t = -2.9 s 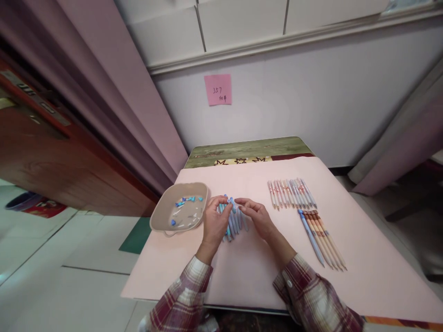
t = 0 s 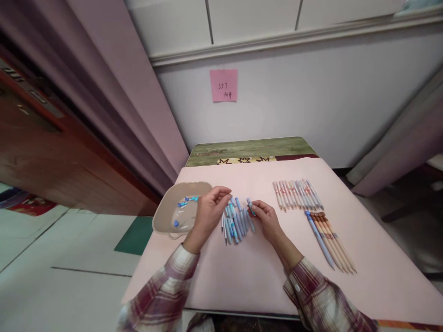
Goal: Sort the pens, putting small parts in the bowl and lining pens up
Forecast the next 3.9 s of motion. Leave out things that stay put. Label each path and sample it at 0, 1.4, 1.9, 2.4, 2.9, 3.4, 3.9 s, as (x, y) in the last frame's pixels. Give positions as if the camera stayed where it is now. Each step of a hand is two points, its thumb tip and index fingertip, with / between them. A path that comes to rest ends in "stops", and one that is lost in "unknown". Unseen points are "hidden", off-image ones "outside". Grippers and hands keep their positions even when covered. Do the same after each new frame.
left hand: (230, 196)/(230, 192) (245, 195)/(246, 192) (251, 204)/(249, 203) (247, 205)/(248, 204) (246, 204)/(245, 202) (226, 210)/(227, 209) (229, 239)/(226, 241)
right hand: (252, 207)/(250, 208) (255, 206)/(250, 207) (255, 205)/(248, 207) (254, 210)/(256, 217) (253, 209)/(250, 204) stops

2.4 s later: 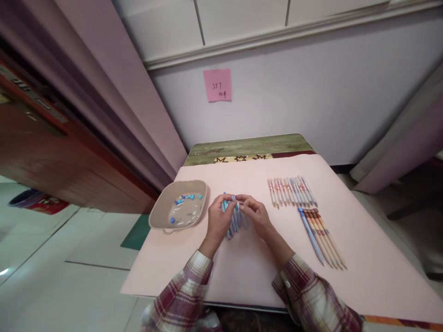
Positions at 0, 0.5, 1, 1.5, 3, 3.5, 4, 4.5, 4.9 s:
light blue patterned pen body: (239, 202) (236, 200) (241, 199) (243, 199) (241, 199) (240, 204) (240, 206) (231, 209) (230, 209)
white pen refill: (217, 225) (217, 225) (217, 225) (218, 218) (215, 221) (218, 206) (224, 208) (218, 192) (216, 192)
left hand: (235, 202)/(236, 201) (235, 201)/(234, 199) (216, 207)/(217, 207) (220, 236)/(218, 238) (210, 235)/(211, 234) (209, 212)/(206, 211) (214, 209)/(212, 209) (225, 198)/(225, 200) (225, 202)/(225, 201)
right hand: (242, 207)/(244, 213) (241, 206)/(239, 202) (242, 202)/(239, 200) (244, 203)/(242, 199) (242, 204)/(239, 202) (246, 205)/(241, 205) (243, 206)/(239, 208) (236, 213)/(233, 210) (234, 211)/(232, 212)

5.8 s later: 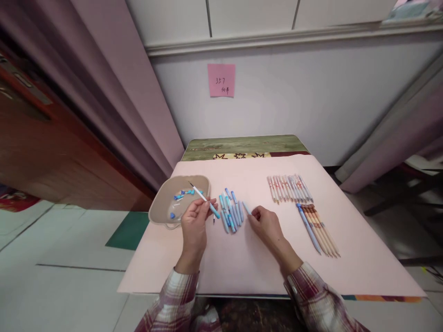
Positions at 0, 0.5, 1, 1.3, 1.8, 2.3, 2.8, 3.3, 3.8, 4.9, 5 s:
light blue patterned pen body: (213, 209) (232, 208) (228, 210) (227, 212) (228, 211) (229, 212) (229, 211) (224, 202) (226, 201) (231, 204) (235, 207)
white pen refill: (198, 192) (225, 189) (229, 190) (234, 193) (238, 197) (239, 199) hidden hidden hidden hidden hidden
pale blue lower pen barrel: (247, 209) (242, 208) (242, 205) (253, 184) (247, 181) (247, 186) (243, 200) (242, 206) (243, 212) (241, 215) (241, 218)
left hand: (209, 202)/(208, 200) (230, 200)/(231, 198) (228, 202)/(231, 201) (230, 204)/(233, 204) (232, 207)/(234, 208) (234, 207)/(236, 210) (237, 209)/(238, 206) (228, 204)/(227, 201) (229, 203)/(230, 202) (235, 206)/(236, 204) (235, 206)/(237, 205)
right hand: (252, 216)/(252, 219) (247, 216)/(247, 220) (251, 211)/(251, 214) (264, 184)/(264, 184) (253, 171)/(254, 173) (252, 175)/(254, 179) (249, 191)/(250, 192) (250, 206)/(252, 207) (247, 218)/(250, 217) (244, 220)/(246, 228) (246, 219)/(242, 231)

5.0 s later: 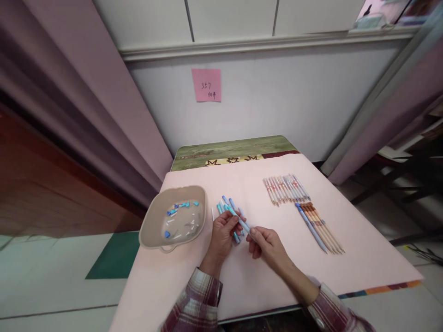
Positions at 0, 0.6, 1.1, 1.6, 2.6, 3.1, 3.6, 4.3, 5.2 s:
light blue patterned pen body: (237, 217) (242, 219) (246, 221) (245, 219) (246, 224) (248, 225) (290, 216) (304, 217) (307, 227)
pale blue lower pen barrel: (246, 229) (251, 232) (255, 234) (253, 231) (257, 235) (258, 236) (298, 232) (311, 230) (317, 242)
small light blue pen cap: hidden hidden hidden hidden (235, 213) (238, 215) (280, 202) (295, 205) (295, 206)
left hand: (238, 216)/(239, 214) (250, 223)/(248, 222) (181, 200)/(183, 199) unknown
right hand: (252, 228)/(248, 241) (253, 237)/(253, 241) (256, 236)/(255, 239) (257, 235)/(254, 238) (259, 239)/(256, 238) (259, 239)/(260, 239) (303, 238)/(299, 233) (312, 231)/(312, 231) (251, 212)/(248, 215)

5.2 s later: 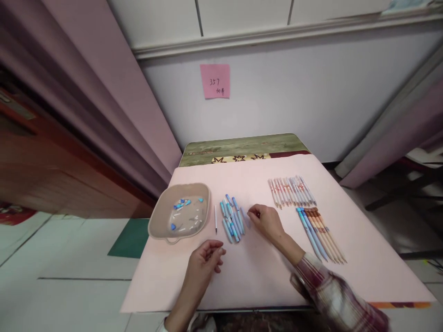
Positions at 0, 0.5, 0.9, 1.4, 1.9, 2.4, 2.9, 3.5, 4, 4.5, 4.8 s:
periwinkle lower pen barrel: (246, 218) (242, 207) (241, 203) (238, 199) stops
blue patterned upper pen barrel: (229, 201) (229, 201) (229, 201) (229, 201) (229, 201) (229, 201) (229, 201) (229, 201) (236, 196) (239, 192) (239, 192)
left hand: (224, 249)/(223, 246) (224, 232)/(223, 231) (186, 200)/(185, 202) (165, 204)/(165, 206) (183, 206)/(185, 207) (185, 211)/(185, 215) (213, 227)/(219, 225) (216, 227)/(218, 222) (219, 227)/(220, 220) stops
right hand: (251, 213)/(249, 216) (237, 202)/(239, 205) (245, 214)/(249, 220) (246, 213)/(251, 222) (250, 212)/(252, 218) (230, 213)/(230, 215) (251, 217)/(251, 221) (232, 224)/(237, 223) (243, 216)/(244, 217) (238, 206)/(243, 209) (239, 201)/(241, 206)

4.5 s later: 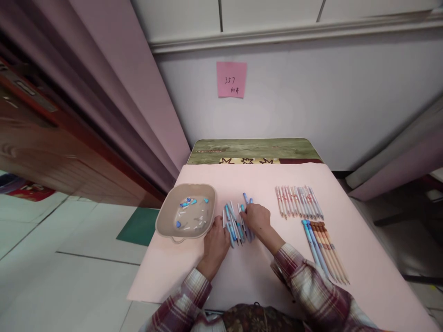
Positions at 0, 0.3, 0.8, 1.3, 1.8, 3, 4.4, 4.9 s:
turquoise patterned upper pen barrel: (243, 209) (245, 204) (249, 205) (251, 204) (245, 211) (241, 217) (237, 224) (239, 216)
left hand: (224, 230)/(224, 222) (223, 229)/(223, 221) (230, 227)/(230, 222) (246, 232)/(242, 234) (241, 228)/(239, 228) (240, 223)/(240, 228) (181, 213)/(182, 216) (190, 210)/(191, 210)
right hand: (244, 212)/(248, 214) (246, 207)/(247, 212) (249, 205)/(249, 210) (250, 204)/(251, 211) (246, 210)/(246, 215) (243, 219)/(244, 221) (238, 223)/(238, 225) (239, 218)/(241, 216)

